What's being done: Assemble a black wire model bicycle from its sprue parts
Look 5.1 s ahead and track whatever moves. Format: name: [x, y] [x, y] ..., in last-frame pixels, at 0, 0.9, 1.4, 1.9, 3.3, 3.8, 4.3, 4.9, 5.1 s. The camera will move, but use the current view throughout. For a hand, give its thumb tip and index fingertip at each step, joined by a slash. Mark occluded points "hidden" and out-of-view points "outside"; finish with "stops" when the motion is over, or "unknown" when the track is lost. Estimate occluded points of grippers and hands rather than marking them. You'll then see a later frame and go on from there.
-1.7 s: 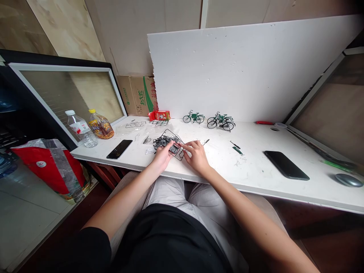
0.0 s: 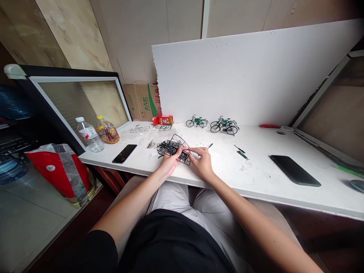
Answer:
left hand: [183, 149]/[183, 148] [184, 148]/[183, 146] [189, 154]/[189, 149] [180, 146]/[171, 141] [181, 155]/[180, 151] [183, 154]/[185, 150] [181, 150]/[180, 148] [183, 154]/[181, 153] [184, 152]/[184, 152]
right hand: [188, 153]/[186, 149] [189, 150]/[187, 150] [191, 150]/[189, 152] [185, 155]/[184, 158] [188, 152]/[186, 153] [190, 152]/[187, 152] [192, 153]/[187, 155] [194, 154]/[188, 154] [196, 154]/[192, 146]

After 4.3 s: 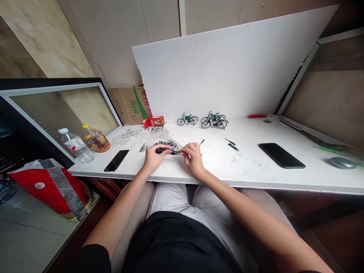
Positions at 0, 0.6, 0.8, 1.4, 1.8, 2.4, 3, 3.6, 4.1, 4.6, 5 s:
black plastic sprue frame: [169, 152] [169, 152] [174, 153] [172, 156] [173, 154] [174, 153] [176, 158] [174, 161] [173, 155] stops
left hand: [171, 150]/[171, 148] [174, 153]/[172, 152] [175, 151]/[175, 151] [173, 157]/[171, 155] [175, 153]/[172, 152] [176, 150]/[173, 150] [177, 155]/[174, 154] [173, 158]/[172, 156] [176, 153]/[173, 152] [174, 155]/[171, 153] [176, 152]/[173, 151]
right hand: [184, 151]/[178, 153] [185, 152]/[179, 153] [187, 152]/[183, 145] [181, 152]/[180, 147] [181, 150]/[182, 137] [182, 148]/[183, 139] [182, 151]/[179, 145] stops

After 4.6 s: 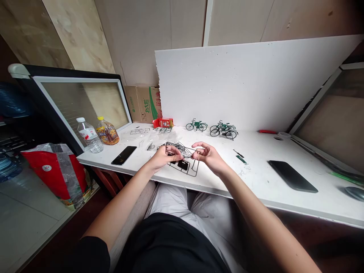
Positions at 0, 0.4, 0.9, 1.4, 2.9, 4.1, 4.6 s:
right hand: [190, 157]/[191, 149] [191, 155]/[189, 151] [189, 156]/[189, 150] [196, 160]/[187, 155] [197, 155]/[191, 145] [195, 156]/[188, 153] [193, 157]/[188, 155]

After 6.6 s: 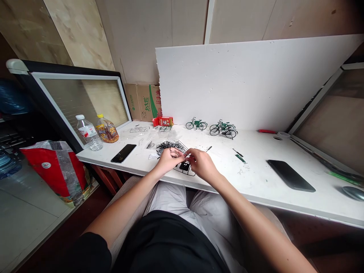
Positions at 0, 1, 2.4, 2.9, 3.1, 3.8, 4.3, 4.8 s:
left hand: [187, 158]/[182, 156] [181, 148]/[176, 148] [188, 168]/[186, 160] [188, 163]/[185, 158] [189, 162]/[185, 159] stops
right hand: [193, 159]/[185, 156] [188, 156]/[188, 157] [192, 169]/[191, 170] [190, 162]/[190, 163] [190, 160]/[190, 162] stops

